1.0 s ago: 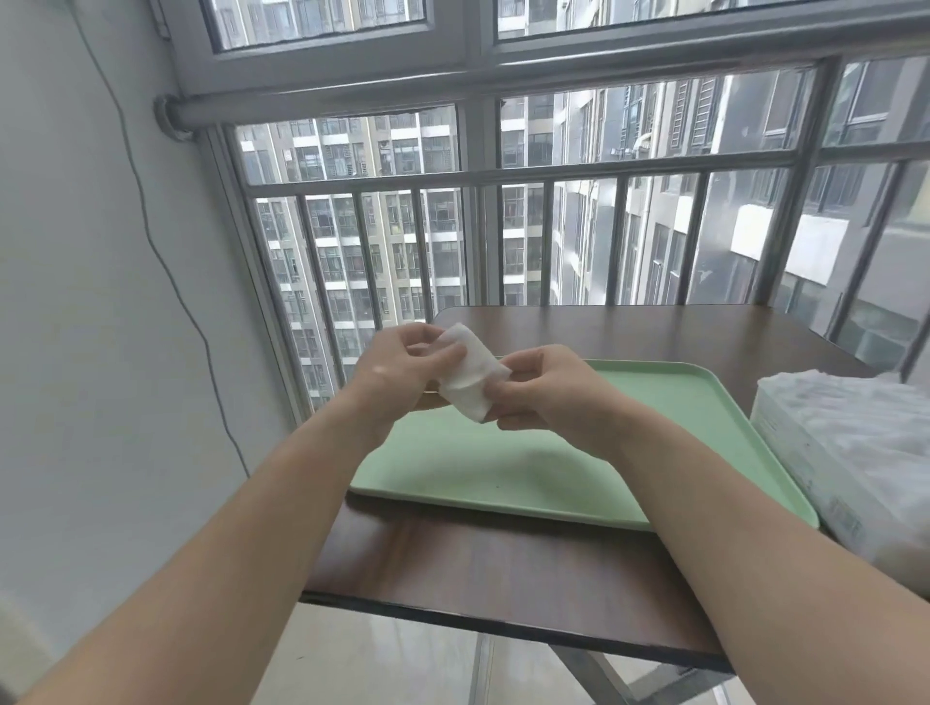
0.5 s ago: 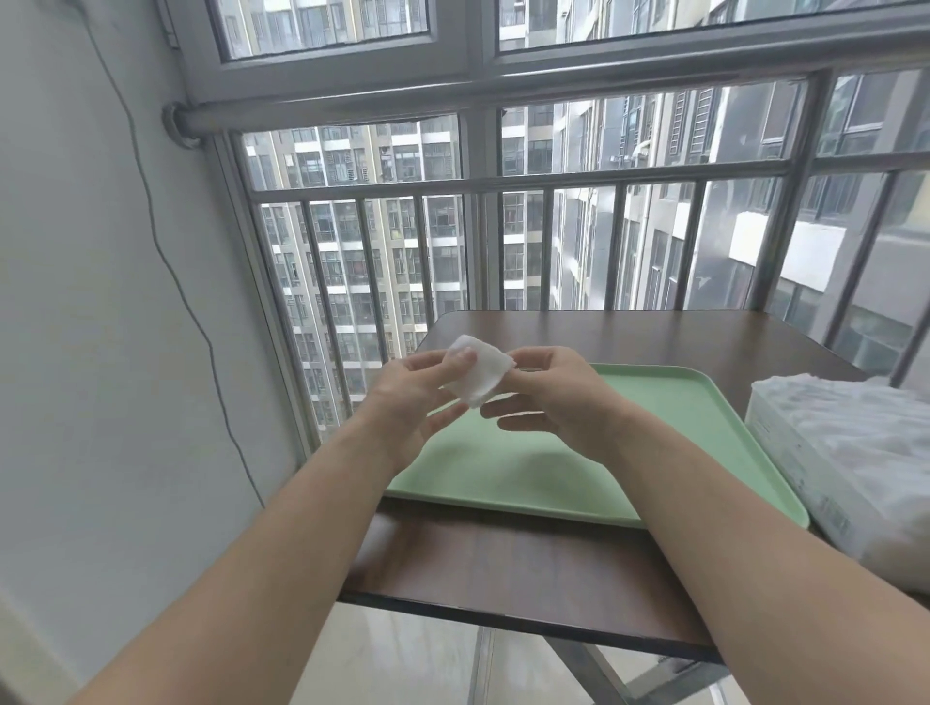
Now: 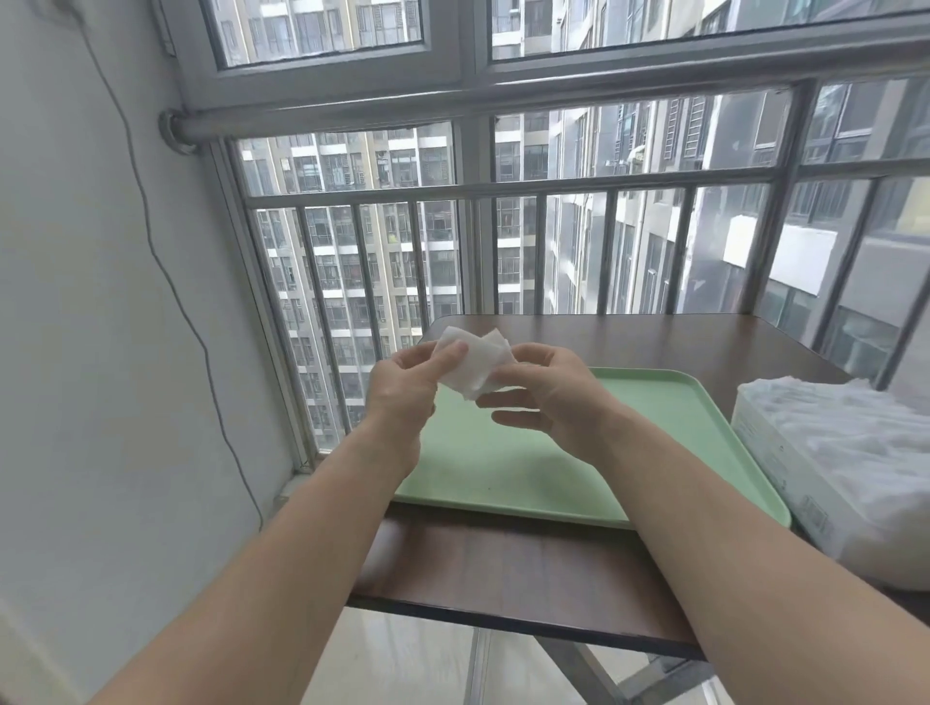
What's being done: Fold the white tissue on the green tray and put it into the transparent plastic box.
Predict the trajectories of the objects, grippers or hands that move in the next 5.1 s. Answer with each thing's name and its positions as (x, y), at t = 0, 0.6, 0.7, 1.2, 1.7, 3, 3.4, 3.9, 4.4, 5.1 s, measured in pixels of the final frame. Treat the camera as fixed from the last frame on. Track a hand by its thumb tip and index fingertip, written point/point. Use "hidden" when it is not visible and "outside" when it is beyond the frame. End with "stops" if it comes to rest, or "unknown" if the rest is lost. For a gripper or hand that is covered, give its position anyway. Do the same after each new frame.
white tissue: (474, 362) (488, 350) (488, 346) (496, 328) (768, 290) outside outside outside outside hidden
left hand: (463, 343)/(454, 344) (479, 342)/(472, 338) (479, 338)/(471, 336) (496, 318)/(468, 313) (725, 296)/(710, 304) outside outside outside outside outside
right hand: (482, 376)/(484, 368) (489, 359)/(496, 355) (490, 356)/(494, 350) (495, 306)/(491, 324) (779, 283)/(756, 267) outside outside outside outside outside

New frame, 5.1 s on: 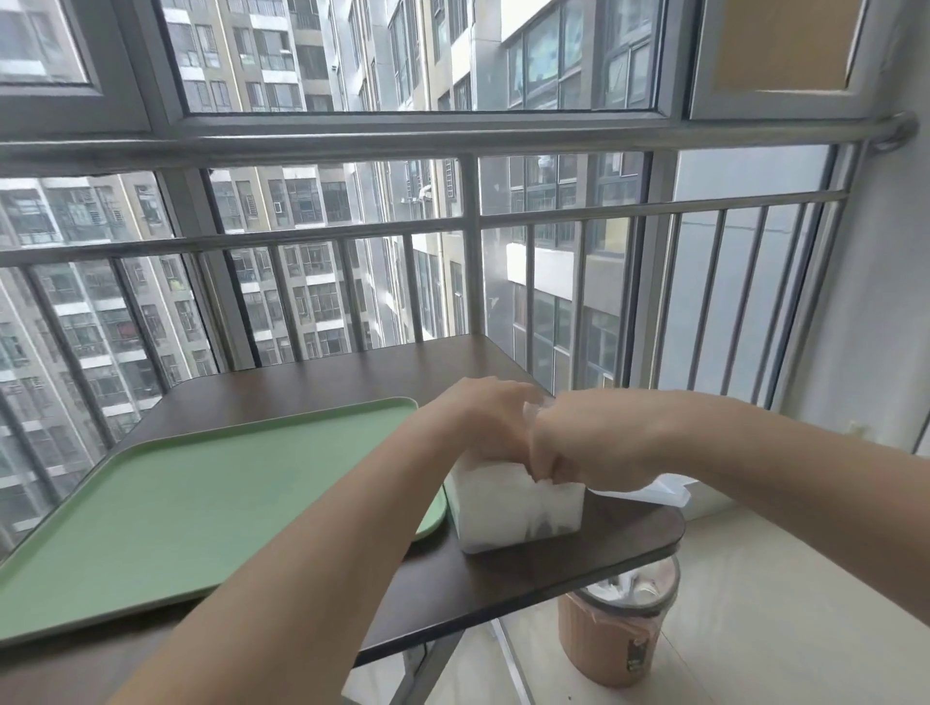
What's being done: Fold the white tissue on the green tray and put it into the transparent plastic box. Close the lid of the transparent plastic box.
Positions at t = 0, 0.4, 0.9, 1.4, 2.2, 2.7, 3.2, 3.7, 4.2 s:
transparent plastic box with hinged lid: (513, 491) (512, 475) (485, 445) (281, 442) (262, 505) (258, 500) (256, 494) (224, 505) (241, 482)
left hand: (548, 470)/(544, 419) (512, 372)/(488, 395) (453, 379)/(438, 361) (210, 424)/(196, 403) (234, 465)/(264, 423) (199, 432)/(204, 402) (175, 465)/(191, 455) (203, 538)/(210, 451) (222, 499)/(217, 430)
right hand: (558, 462)/(540, 490) (560, 455)/(586, 475) (514, 494)/(551, 522) (359, 413)/(380, 429) (264, 471)/(263, 424) (267, 444)/(275, 404) (344, 426)/(337, 415) (277, 523)/(290, 431) (277, 482)/(302, 409)

